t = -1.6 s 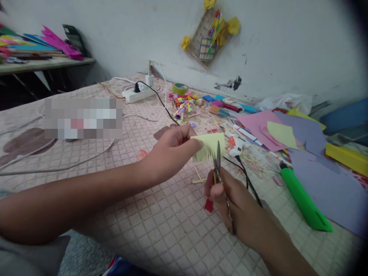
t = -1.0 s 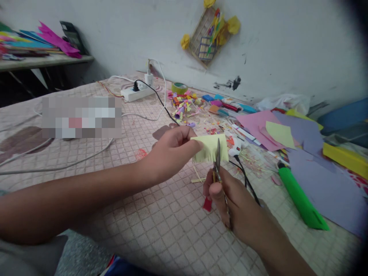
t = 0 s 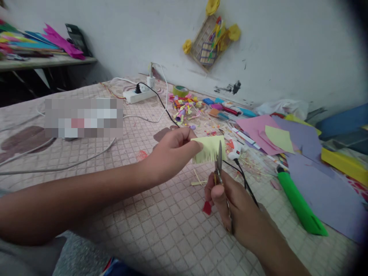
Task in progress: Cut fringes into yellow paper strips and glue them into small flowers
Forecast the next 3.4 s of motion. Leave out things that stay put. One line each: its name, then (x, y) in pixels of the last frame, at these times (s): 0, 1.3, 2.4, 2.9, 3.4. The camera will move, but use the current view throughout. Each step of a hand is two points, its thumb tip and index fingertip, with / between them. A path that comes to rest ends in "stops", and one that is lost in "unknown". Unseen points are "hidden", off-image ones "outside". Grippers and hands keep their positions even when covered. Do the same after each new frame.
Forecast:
yellow fringed paper strip: (209, 149) (211, 149) (209, 149) (208, 147) (211, 159)
gold-handled scissors: (220, 179) (219, 178) (218, 177) (219, 184) (265, 178)
left hand: (200, 145)/(191, 150) (201, 147)/(193, 152) (201, 145)/(193, 150) (200, 144)/(190, 149) (207, 155)/(197, 160)
right hand: (212, 183)/(211, 196) (205, 185)/(209, 193) (205, 185)/(210, 197) (211, 188)/(208, 198) (236, 184)/(238, 181)

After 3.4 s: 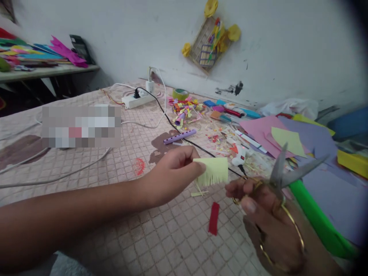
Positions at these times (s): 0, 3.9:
yellow fringed paper strip: (211, 170) (223, 181)
gold-handled scissors: (276, 192) (239, 211)
left hand: (206, 165)/(195, 171) (212, 180)/(202, 187)
right hand: (241, 198)/(244, 193) (222, 219)/(220, 228)

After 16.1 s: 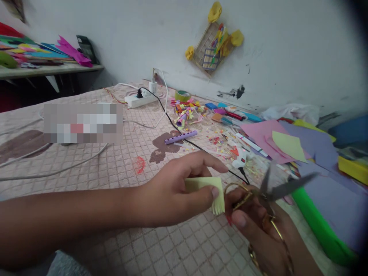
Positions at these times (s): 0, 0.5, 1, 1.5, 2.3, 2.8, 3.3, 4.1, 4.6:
yellow fringed paper strip: (206, 189) (210, 197) (230, 190) (235, 191) (232, 183) (226, 158) (233, 175) (231, 180) (231, 180)
gold-handled scissors: (266, 201) (273, 211) (315, 217) (312, 212) hidden hidden (231, 226) (227, 218) (226, 217)
left hand: (219, 191)/(226, 175) (220, 202)/(230, 184) (228, 193)/(213, 197) (231, 198)/(209, 203) (221, 180)/(208, 191) (213, 156)/(200, 170) (219, 174)/(205, 187) (220, 182)/(207, 195) (221, 182)/(208, 195)
right hand: (229, 217)/(231, 201) (218, 218)/(227, 207) (242, 205)/(255, 200) (246, 206)/(257, 198) unknown

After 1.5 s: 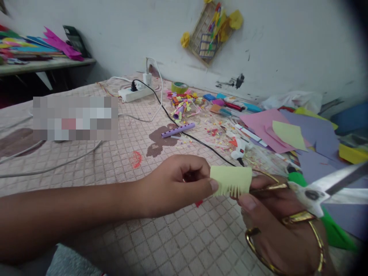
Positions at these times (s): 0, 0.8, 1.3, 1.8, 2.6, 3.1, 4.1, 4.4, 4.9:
yellow fringed paper strip: (231, 180) (227, 172) (219, 145) (228, 163) (226, 168) (226, 169) (228, 167) stops
gold-handled scissors: (309, 197) hidden hidden (226, 214) (223, 207) (222, 206) (220, 202) stops
left hand: (226, 187)/(204, 193) (216, 169)/(203, 181) (207, 144)/(193, 159) (214, 163)/(200, 177) (215, 171)/(202, 185) stops

